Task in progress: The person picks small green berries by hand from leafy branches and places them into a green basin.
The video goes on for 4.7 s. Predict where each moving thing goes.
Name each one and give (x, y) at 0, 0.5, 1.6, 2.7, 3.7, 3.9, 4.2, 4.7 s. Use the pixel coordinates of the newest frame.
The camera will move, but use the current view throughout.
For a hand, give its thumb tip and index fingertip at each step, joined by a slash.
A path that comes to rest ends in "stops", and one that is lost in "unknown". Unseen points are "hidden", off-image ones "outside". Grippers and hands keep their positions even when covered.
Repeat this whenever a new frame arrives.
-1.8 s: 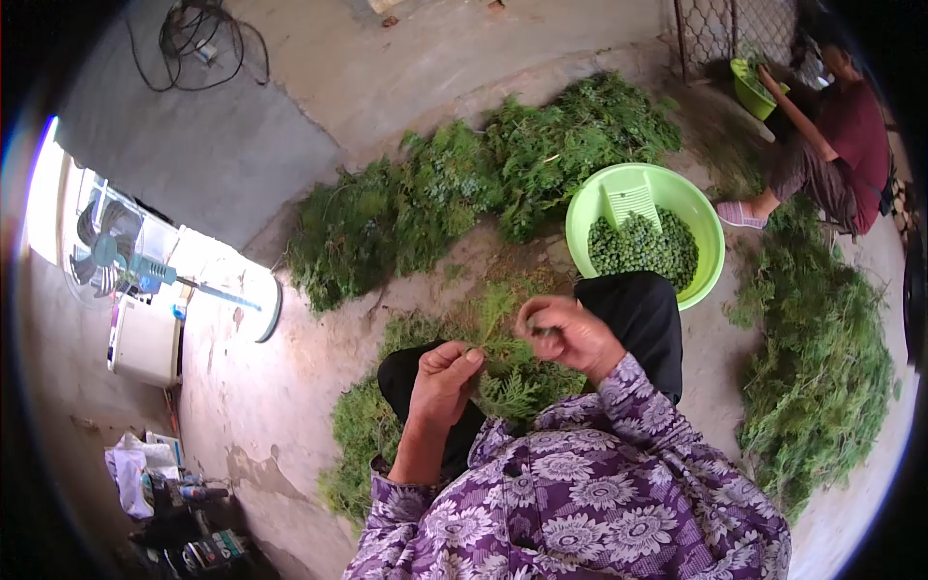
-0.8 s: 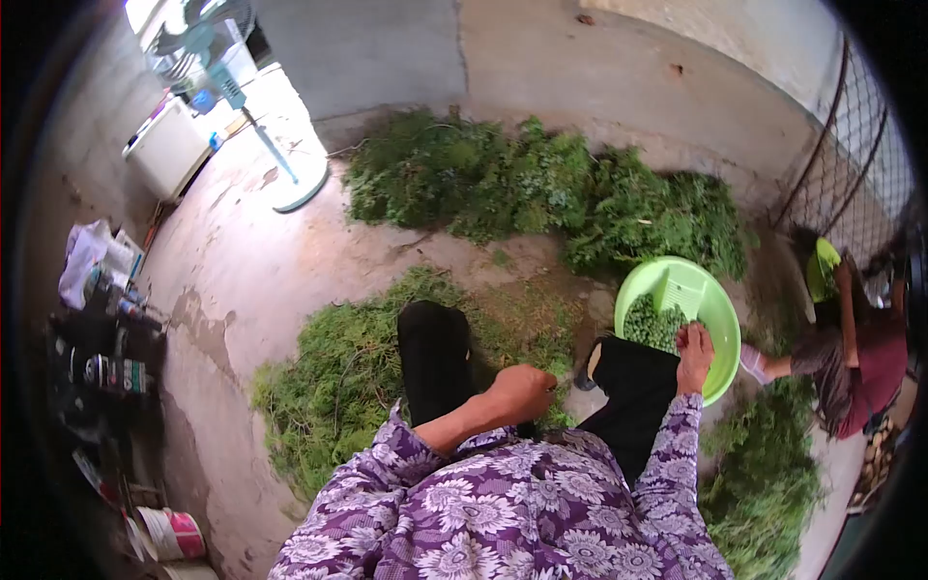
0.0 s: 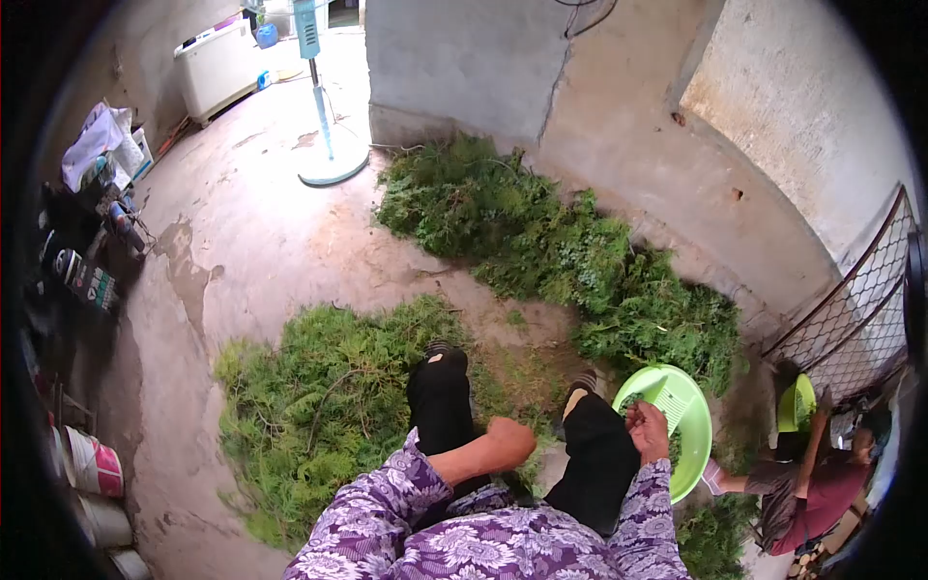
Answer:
bundle of leafy cypress branches: (438, 215) (438, 215) (438, 215) (494, 239) (517, 280) (517, 280) (517, 280) hidden
bundle of cypress branches with berries: hidden hidden (505, 183) (505, 183) (505, 183) (505, 194) (497, 205) (537, 242)
left hand: (512, 454)/(514, 452) (472, 336)/(468, 333) (458, 220)/(438, 202) (522, 233)/(516, 229) (460, 212)/(439, 207) (469, 214)/(453, 211) (465, 225)/(455, 225) (531, 260)/(529, 260)
right hand: (644, 402)/(641, 402) (578, 350)/(575, 354) (539, 304)/(551, 299) (538, 303)/(551, 298) unknown

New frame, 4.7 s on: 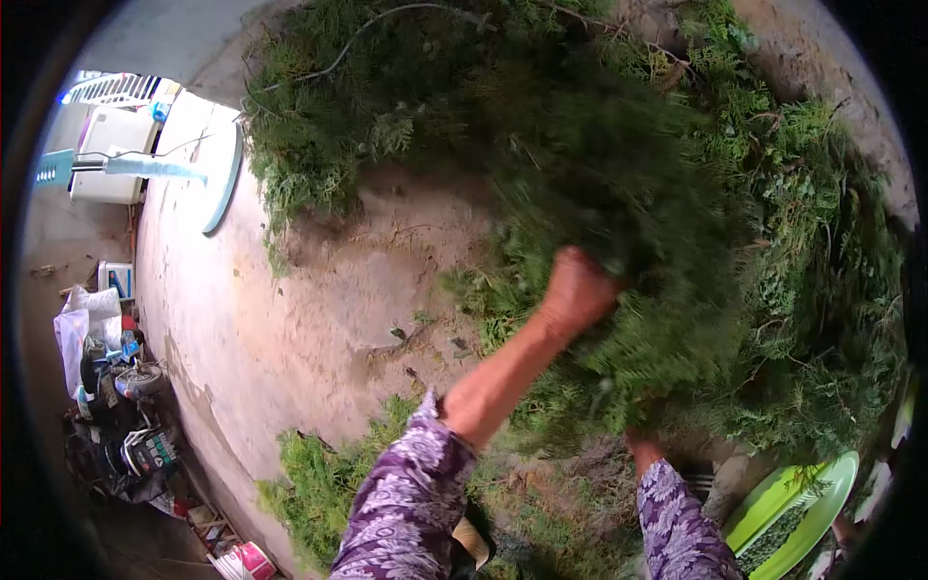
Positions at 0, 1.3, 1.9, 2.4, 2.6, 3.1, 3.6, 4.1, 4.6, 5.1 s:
bundle of cypress branches with berries: (616, 254) (617, 299) stops
small handful of green berries: hidden (455, 310) (449, 347) (393, 338) (385, 332) (427, 478) outside outside outside outside
left hand: (608, 279)/(602, 274) (460, 311)/(457, 302) (457, 352)/(454, 344) (399, 330)/(393, 330) (391, 326)/(389, 323) outside outside outside outside outside

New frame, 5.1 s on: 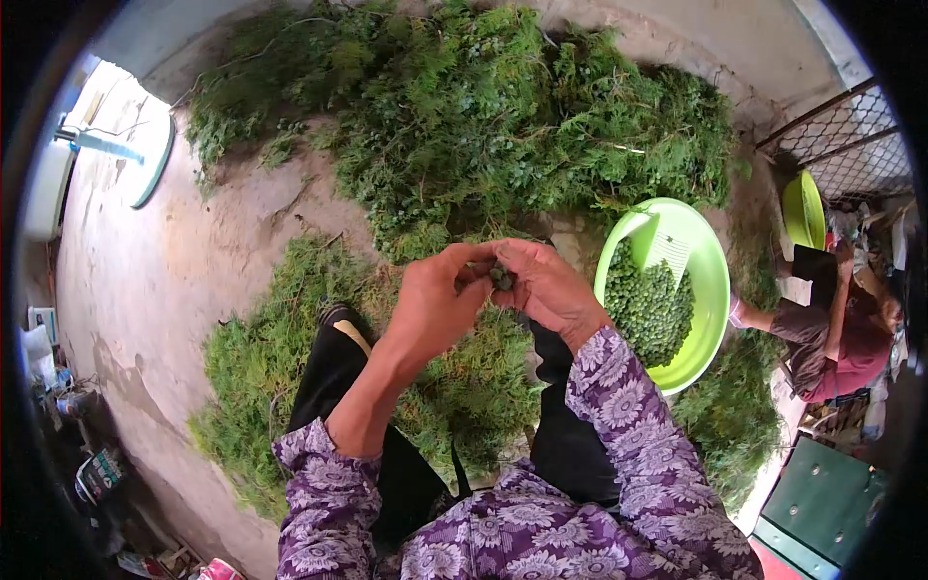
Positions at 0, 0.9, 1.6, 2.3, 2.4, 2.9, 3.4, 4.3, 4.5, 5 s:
forked cypress sprig with berries: hidden (487, 244) (439, 239) (289, 338) (173, 411) (503, 277) (504, 186) (564, 207) (538, 212) (508, 241)
left hand: (488, 281)/(485, 253) (394, 221)/(408, 216) (351, 228)/(370, 223) (343, 222)/(363, 214) (354, 223)/(369, 213) (483, 278)/(506, 226) (466, 192)/(478, 217) (502, 234)/(500, 248) (495, 232)/(493, 242) (466, 230)/(470, 246)
right hand: (507, 245)/(482, 251) (600, 239)/(603, 239) (485, 237)/(487, 236) (519, 250)/(509, 244) (522, 254)/(513, 244) (551, 231)/(531, 215) (547, 213)/(534, 202) (573, 209)/(551, 195) (559, 210)/(545, 193) (565, 187)/(538, 203)

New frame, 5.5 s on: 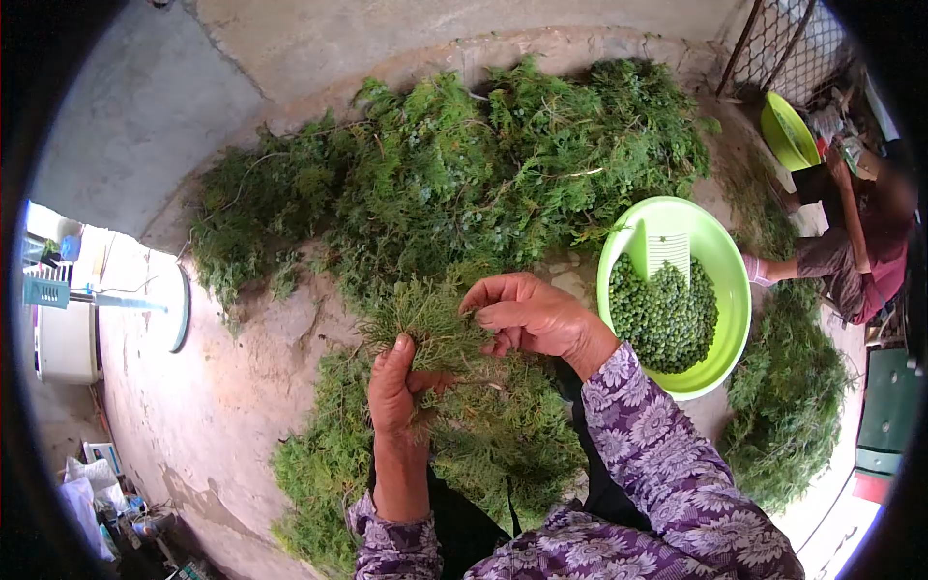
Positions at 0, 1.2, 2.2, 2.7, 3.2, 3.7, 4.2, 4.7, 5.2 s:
forked cypress sprig with berries: (439, 341) (481, 337) (472, 338) (472, 346) (462, 348) (426, 358) (387, 343) (373, 355) (366, 331)
left hand: (402, 339)/(415, 344) (490, 362)/(500, 354) (470, 348)/(474, 364) (472, 362)/(479, 370) (455, 352)/(455, 374) (380, 339)/(391, 358) (324, 337)/(343, 366) (299, 343)/(317, 359) (327, 359)/(337, 294)
right hand: (482, 313)/(463, 308) (520, 246)/(518, 245) (471, 298)/(471, 296) (493, 272)/(488, 273) (466, 332)/(455, 322) (553, 258)/(551, 252) (573, 297)/(572, 267) (461, 370)/(458, 353) (462, 308)/(460, 307)

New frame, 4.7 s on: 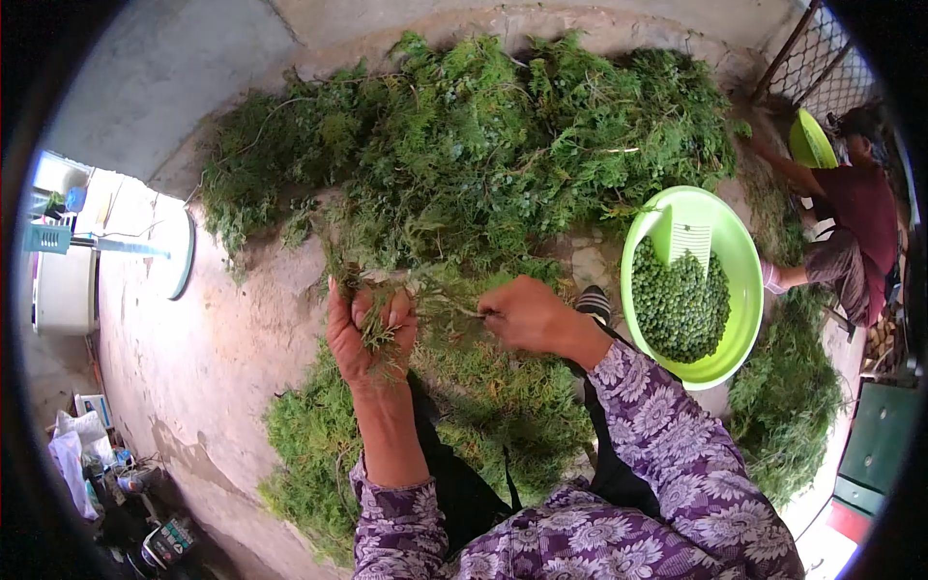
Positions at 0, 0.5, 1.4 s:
forked cypress sprig with berries: (403, 302) (402, 272) (446, 291)
left hand: (324, 281)/(345, 298) (363, 296)/(375, 229) (384, 254)/(394, 256)
right hand: (492, 328)/(489, 310) (512, 258)/(508, 257) (560, 191)/(538, 195)

